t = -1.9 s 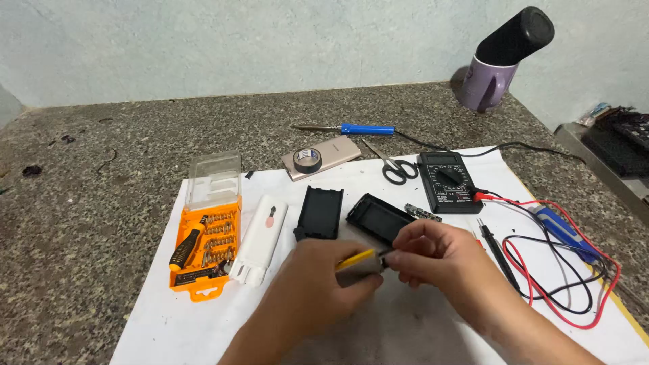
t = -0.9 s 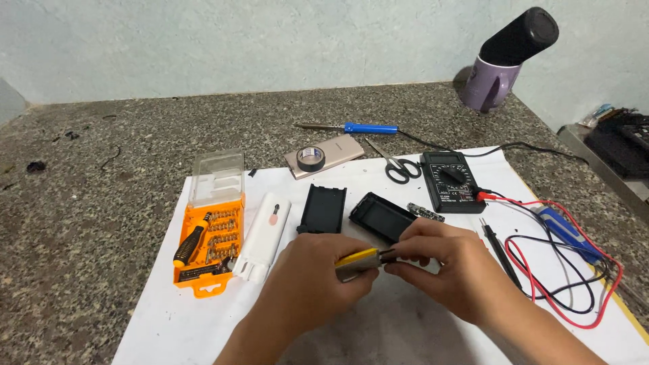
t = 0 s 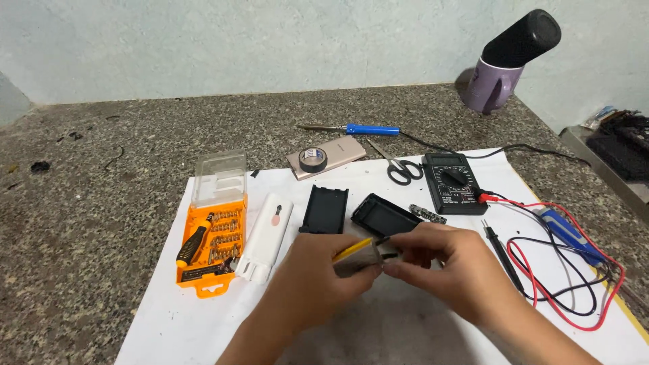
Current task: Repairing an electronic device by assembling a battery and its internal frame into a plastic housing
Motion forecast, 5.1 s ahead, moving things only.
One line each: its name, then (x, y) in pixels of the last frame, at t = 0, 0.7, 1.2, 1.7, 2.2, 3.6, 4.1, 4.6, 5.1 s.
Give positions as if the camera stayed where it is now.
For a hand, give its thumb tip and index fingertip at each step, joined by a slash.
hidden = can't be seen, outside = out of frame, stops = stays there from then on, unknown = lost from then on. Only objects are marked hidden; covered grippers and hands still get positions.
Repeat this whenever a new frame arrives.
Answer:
silver pouch battery with yellow edges: (358, 257) (357, 250) (359, 253) (353, 254) (356, 259) (363, 251) (368, 253) (369, 243) (384, 250)
left hand: (374, 271)/(360, 279) (378, 264)/(357, 274) (381, 268)/(353, 280) (381, 259)/(375, 269) (385, 275)/(379, 281) (394, 262)/(384, 266) (399, 263)/(385, 271) (356, 222)/(369, 244) (376, 240)/(384, 245)
right hand: (387, 267)/(385, 247) (394, 257)/(391, 246) (396, 256)/(397, 257) (397, 257)/(389, 238) (395, 265)/(396, 259) (401, 252)/(393, 241) (400, 251)/(396, 246) (402, 245)/(389, 226) (401, 240)/(394, 229)

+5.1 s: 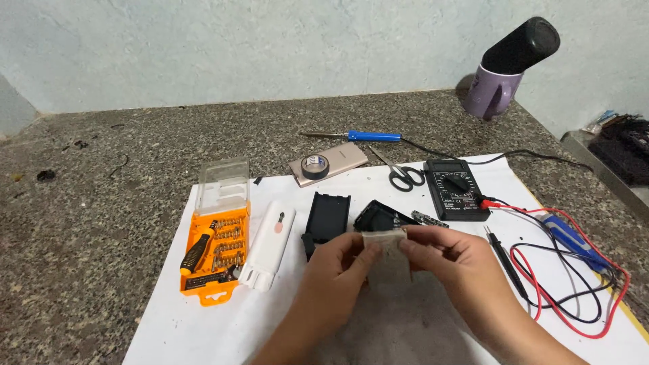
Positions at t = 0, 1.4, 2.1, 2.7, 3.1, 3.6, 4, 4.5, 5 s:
left hand: (378, 246)/(386, 252) (377, 253)/(376, 244) (376, 250)/(380, 246) (378, 249)/(380, 245) (380, 253)/(379, 242) (372, 269)/(343, 212) (370, 264)/(365, 219) (378, 252)/(382, 247) (378, 251)/(380, 247)
right hand: (403, 246)/(396, 235) (401, 252)/(398, 241) (401, 253)/(398, 246) (403, 254)/(402, 249) (405, 255)/(400, 241) (463, 207)/(455, 190) (412, 263)/(408, 252) (406, 258)/(403, 250) (402, 260)/(400, 246)

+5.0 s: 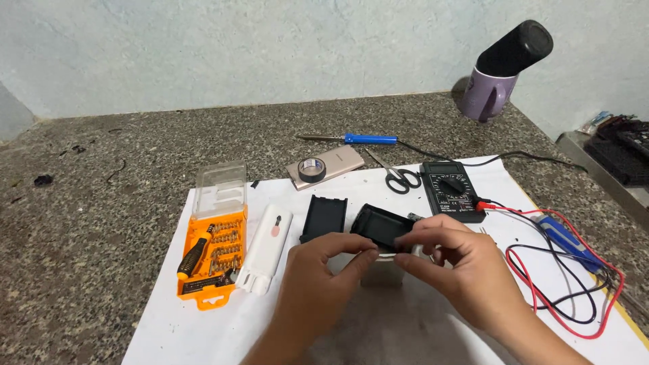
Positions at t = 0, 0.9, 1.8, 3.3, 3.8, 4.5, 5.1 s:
silver pouch battery with yellow edges: (383, 270) (385, 271) (375, 295) (369, 300) stops
black plastic housing shell: (383, 227) (383, 227) (383, 227) (370, 225) (264, 204) (250, 230) (397, 238)
white cleaning brush tool: (265, 249) (265, 249) (265, 249) (265, 249) (265, 249) (265, 249) (274, 234)
left hand: (374, 253)/(376, 249) (379, 260)/(380, 252) (366, 284)/(367, 274) (360, 244)/(352, 254) (249, 195)/(236, 199) (228, 219)/(239, 180) (292, 249)/(263, 225)
right hand: (399, 262)/(396, 248) (399, 258)/(398, 254) (478, 198)/(467, 176) (395, 266)/(393, 256) (397, 262)/(389, 228) (388, 274)/(382, 232) (413, 235)/(412, 221)

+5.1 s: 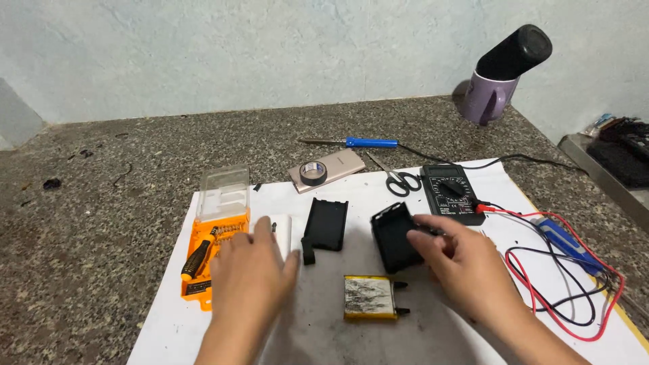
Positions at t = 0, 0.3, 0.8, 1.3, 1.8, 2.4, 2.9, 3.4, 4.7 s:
black plastic housing shell: (396, 238) (389, 228) (389, 228) (389, 228) (389, 228) (389, 228) (389, 228) (387, 263) (356, 253)
white cleaning brush tool: (277, 235) (277, 220) (355, 248) (360, 245) (350, 247) (375, 230) (462, 200) (417, 223) (406, 272)
left hand: (294, 250)/(266, 226) (288, 239)/(259, 204) (361, 241)/(360, 230) (360, 241)/(372, 236) (341, 240)/(358, 245) (350, 238)/(367, 233) (371, 255)/(361, 267) (363, 258)/(353, 215) (330, 213)/(368, 200)
right hand: (414, 236)/(413, 222) (405, 249)/(403, 230) (372, 301)/(370, 240) (365, 302)/(376, 230) (364, 308)/(367, 234) (385, 281)/(384, 247) (456, 207)/(464, 197) (402, 238)/(399, 219) (391, 288)/(382, 246)

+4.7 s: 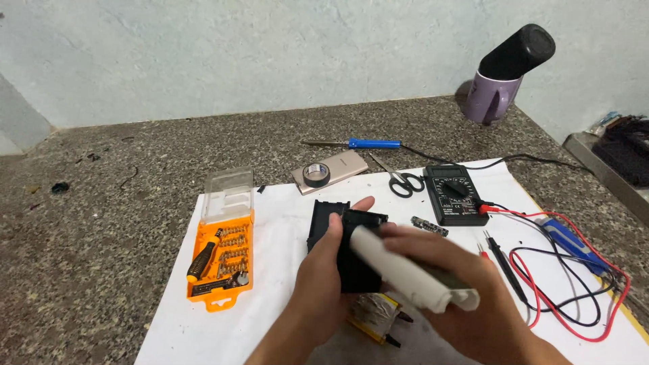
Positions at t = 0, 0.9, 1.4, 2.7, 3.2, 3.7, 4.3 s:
white cleaning brush tool: (410, 272) (409, 285) (419, 272) (429, 245) (421, 249) (421, 257) (422, 277)
left hand: (334, 214)/(371, 200) (344, 221)/(380, 212) (347, 224)/(383, 215) (346, 224)/(382, 218) (338, 221)/(375, 217) (340, 221)/(377, 221) (344, 221)/(382, 220)
right hand: (395, 288)/(385, 246) (390, 307)/(379, 260) (396, 301)/(389, 254) (410, 263)/(407, 226) (399, 269)/(402, 227) (395, 274)/(397, 230) (384, 293)/(379, 245)

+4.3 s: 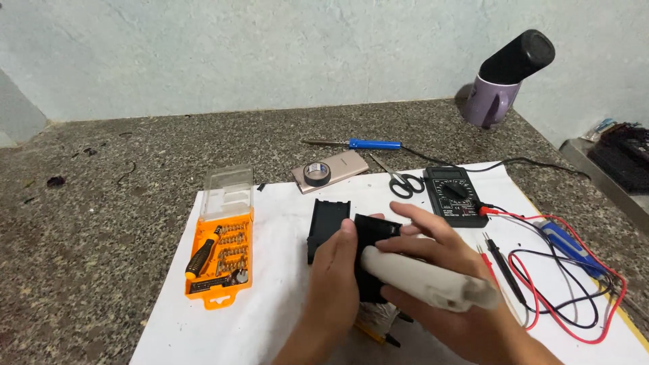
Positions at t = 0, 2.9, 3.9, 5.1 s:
black plastic housing shell: (373, 249) (427, 247) (402, 248) (399, 254)
white cleaning brush tool: (426, 279) (492, 195) (470, 237) (469, 243)
right hand: (387, 294)/(383, 246) (440, 222)/(428, 205) (418, 250)/(427, 216) (419, 253)/(432, 218)

